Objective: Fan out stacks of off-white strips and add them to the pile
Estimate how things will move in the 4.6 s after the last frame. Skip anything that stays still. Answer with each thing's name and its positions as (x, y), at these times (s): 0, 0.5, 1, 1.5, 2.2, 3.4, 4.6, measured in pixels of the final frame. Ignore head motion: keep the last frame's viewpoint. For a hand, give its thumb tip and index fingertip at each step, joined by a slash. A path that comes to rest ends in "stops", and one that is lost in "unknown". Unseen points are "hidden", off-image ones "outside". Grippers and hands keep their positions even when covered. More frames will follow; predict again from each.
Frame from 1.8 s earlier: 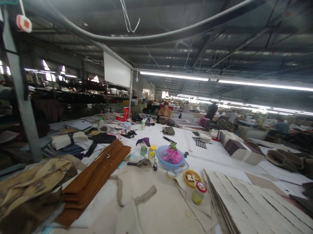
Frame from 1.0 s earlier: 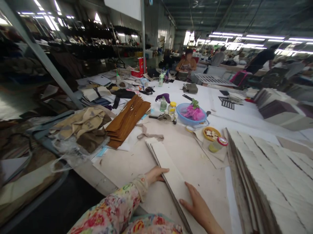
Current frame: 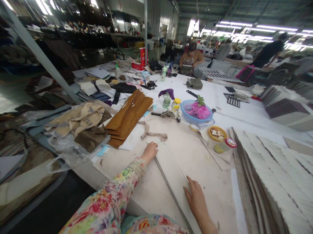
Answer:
left hand: (157, 150)/(157, 147) (157, 149)/(157, 145) (157, 147)/(156, 148) (156, 150)/(157, 150) (157, 147)/(155, 145) (154, 144)/(154, 144) (157, 164)/(155, 170)
right hand: (188, 188)/(187, 178) (186, 186)/(184, 180) (186, 186)/(185, 178) (187, 184)/(189, 189) (185, 183)/(186, 181) (182, 182)/(184, 182) unknown

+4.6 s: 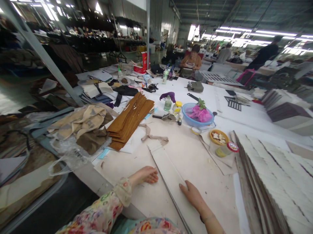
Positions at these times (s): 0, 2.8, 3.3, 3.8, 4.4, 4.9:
left hand: (159, 167)/(157, 174) outside unknown

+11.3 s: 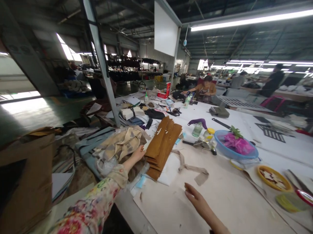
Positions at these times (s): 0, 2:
stack of brown-backed strips: (160, 142) (244, 231)
left hand: (146, 151)/(145, 147) (194, 216)/(201, 209)
right hand: (187, 193)/(185, 186) outside

